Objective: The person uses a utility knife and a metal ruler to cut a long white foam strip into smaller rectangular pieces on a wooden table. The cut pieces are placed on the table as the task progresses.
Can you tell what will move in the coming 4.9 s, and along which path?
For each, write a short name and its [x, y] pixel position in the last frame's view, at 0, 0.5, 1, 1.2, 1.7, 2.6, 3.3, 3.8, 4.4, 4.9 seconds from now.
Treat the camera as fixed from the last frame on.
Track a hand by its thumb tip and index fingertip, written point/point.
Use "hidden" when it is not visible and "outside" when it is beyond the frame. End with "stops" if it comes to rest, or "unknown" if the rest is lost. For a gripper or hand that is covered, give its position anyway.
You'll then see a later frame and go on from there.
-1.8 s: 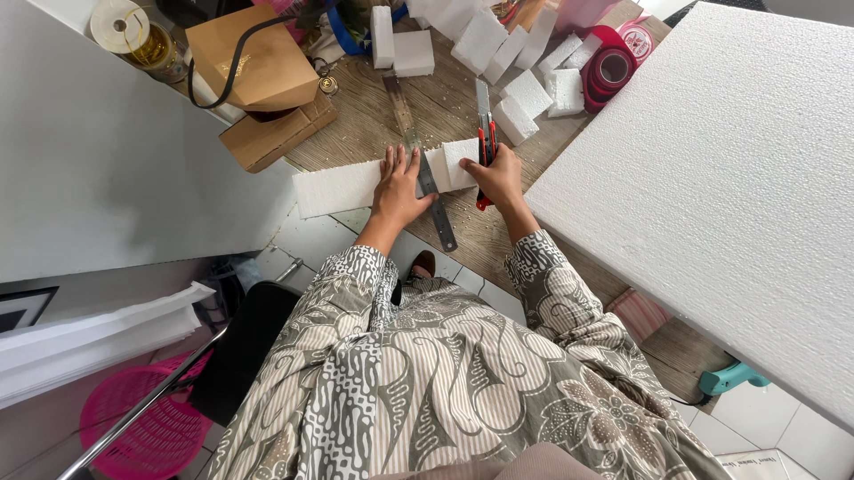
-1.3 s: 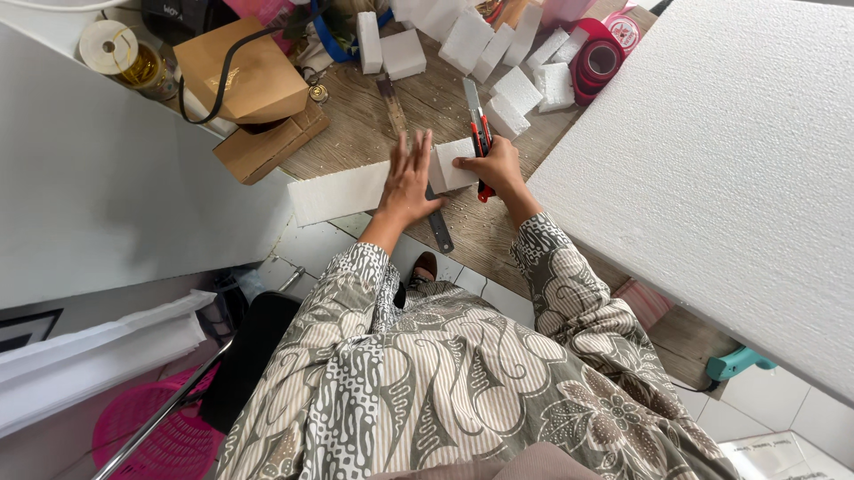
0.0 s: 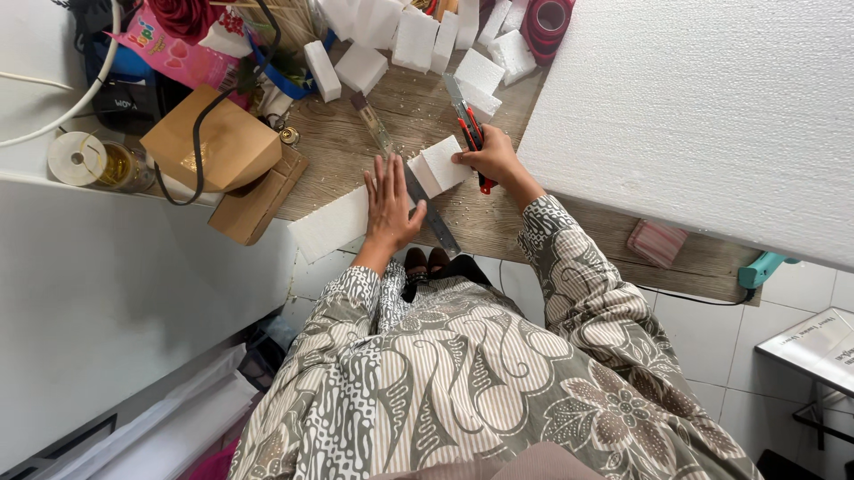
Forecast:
red and black utility knife: [470, 132] [468, 131] [467, 132] [467, 132] [467, 133] [466, 134] [464, 132] [489, 107] [488, 147] [478, 179]
metal ruler: [406, 173] [420, 178] stops
small white foam block: [446, 161] [443, 163] [444, 163] [443, 163] [444, 162] [445, 162] [446, 162] [470, 142] [481, 130] [481, 130]
left hand: [424, 202]/[400, 156] [436, 209]/[421, 170] stops
right hand: [454, 159]/[473, 149] [456, 156]/[474, 146] [454, 157]/[472, 147] [456, 156]/[474, 146] [453, 157]/[473, 147] [452, 157]/[472, 146] [454, 158]/[472, 146] [486, 133]/[499, 121] [466, 171]/[489, 160] [480, 191]/[475, 173]

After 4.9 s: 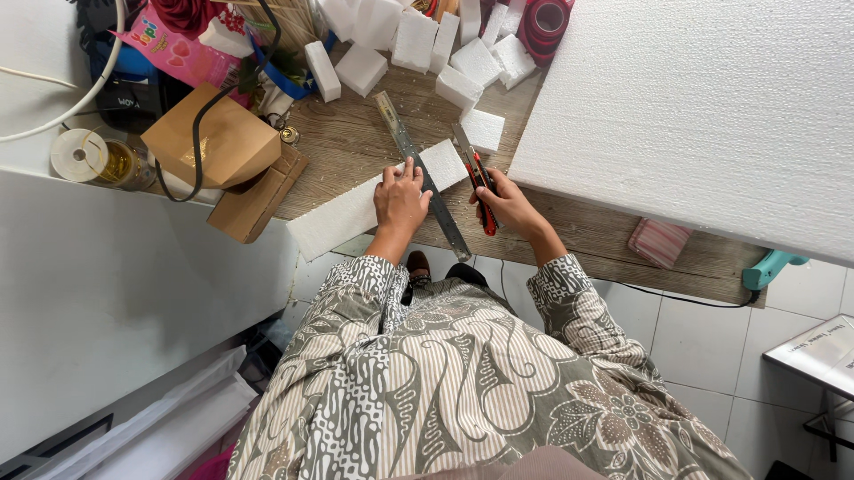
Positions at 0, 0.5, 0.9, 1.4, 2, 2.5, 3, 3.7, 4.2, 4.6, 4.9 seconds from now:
red and black utility knife: [476, 177] [453, 190] [448, 194] [449, 193] [445, 193] [440, 185] [443, 190] [443, 193] [445, 195] stops
right hand: [479, 189]/[474, 172] [455, 209]/[456, 187] [452, 213]/[452, 190] [452, 212]/[453, 191] [452, 213]/[454, 194] [446, 206]/[449, 188] [447, 212]/[453, 201] [450, 214]/[456, 206] [452, 222]/[458, 213] stops

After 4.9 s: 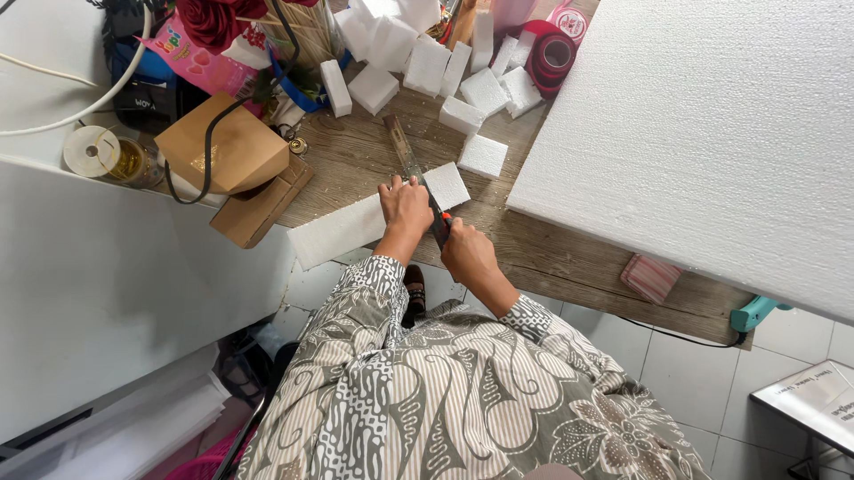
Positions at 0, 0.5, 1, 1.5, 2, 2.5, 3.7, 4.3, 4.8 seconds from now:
red and black utility knife: [447, 220] [449, 225] [453, 232] [456, 239] [455, 210] [444, 210] [449, 226] [456, 241] [483, 240]
long white foam strip: [378, 217] [378, 217] [378, 217] [378, 217] [378, 217] [378, 217] [378, 217] [378, 217] [360, 225]
right hand: [452, 244]/[457, 238] [455, 249]/[460, 243] [459, 251]/[464, 244] [460, 262]/[467, 254] [455, 228]/[461, 220] [447, 230]/[453, 221] [453, 249]/[460, 241] [458, 264]/[466, 254] [479, 261]/[485, 251]

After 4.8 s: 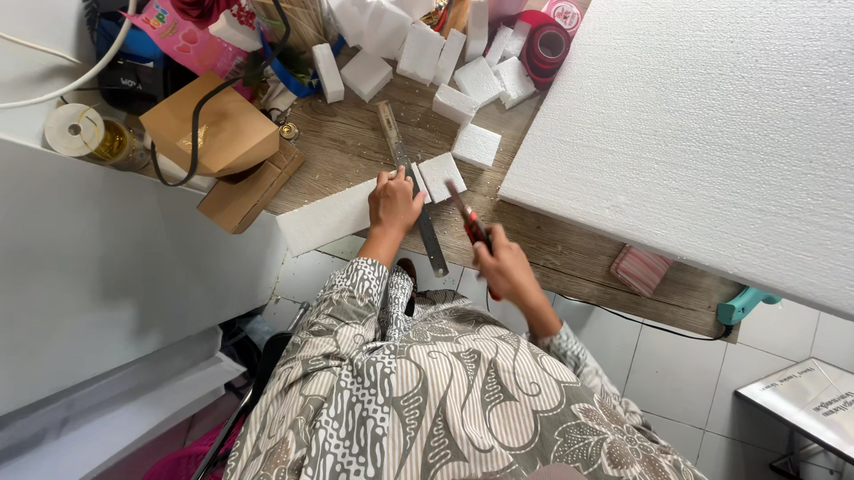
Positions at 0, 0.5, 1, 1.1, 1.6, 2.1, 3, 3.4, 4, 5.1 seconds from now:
red and black utility knife: [474, 229] [455, 182] [480, 170] [466, 176] [473, 157] [460, 152] stops
metal ruler: [412, 188] [394, 191] [408, 182] [408, 183] [399, 188] [397, 194] [410, 190] stops
long white foam strip: [351, 212] [352, 210] [373, 199] stops
small white foam block: [442, 177] [438, 178] [460, 168] [449, 173] [445, 175] [437, 176] stops
left hand: [423, 196]/[409, 180] [394, 203]/[357, 178] [403, 196]/[399, 164] [412, 198]/[409, 169] [399, 197]/[400, 190] [389, 202]/[399, 175] [418, 207]/[405, 179] stops
right hand: [470, 250]/[476, 241] [433, 208]/[464, 190] [447, 198]/[481, 184] [436, 201]/[469, 188] [441, 178]/[470, 171] [439, 178]/[461, 169] stops

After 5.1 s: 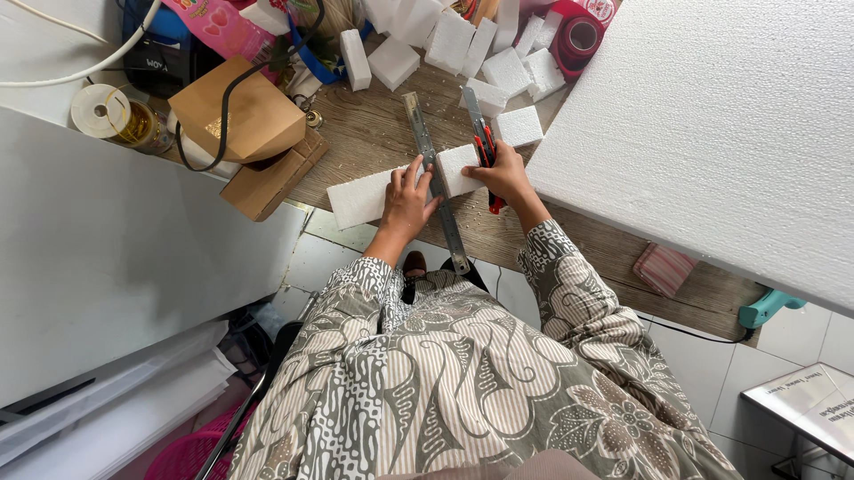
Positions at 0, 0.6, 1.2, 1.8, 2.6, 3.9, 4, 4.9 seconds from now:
red and black utility knife: [484, 149] [509, 136] [466, 199] [458, 204] [452, 195] [454, 199] stops
small white foam block: [459, 169] [487, 144] stops
right hand: [463, 171]/[487, 163] [488, 146]/[513, 139] [465, 220]/[470, 189] [457, 224]/[465, 220] [450, 214]/[460, 211] [451, 218]/[462, 217] stops

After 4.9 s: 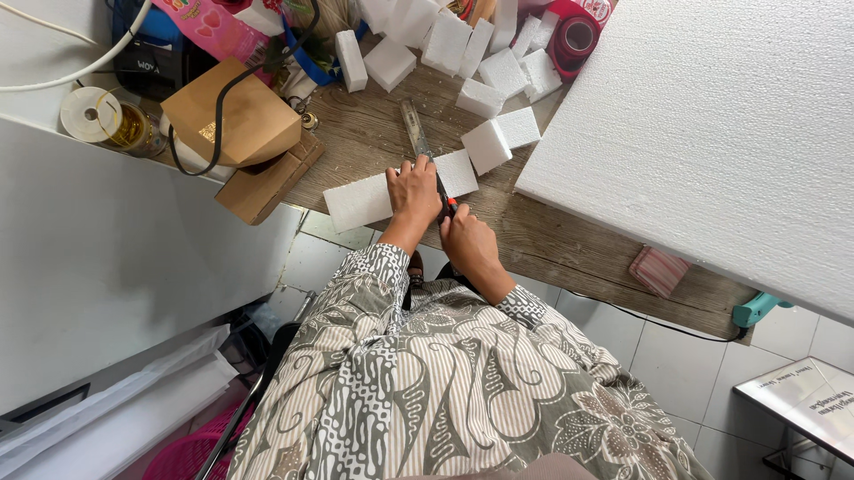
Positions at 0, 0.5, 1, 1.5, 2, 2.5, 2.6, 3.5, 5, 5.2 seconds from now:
red and black utility knife: [452, 207] [455, 212] [456, 217] [457, 222] [457, 226] [461, 229] [463, 235] [478, 228] [452, 209] [456, 220]
right hand: [446, 224]/[460, 224] [452, 228]/[465, 229] [455, 232]/[467, 233] [456, 237]/[466, 239] [454, 239]/[465, 240] [460, 243]/[470, 246] [461, 249]/[471, 252] [473, 244]/[488, 248] [449, 221]/[460, 223] [453, 234]/[465, 236]

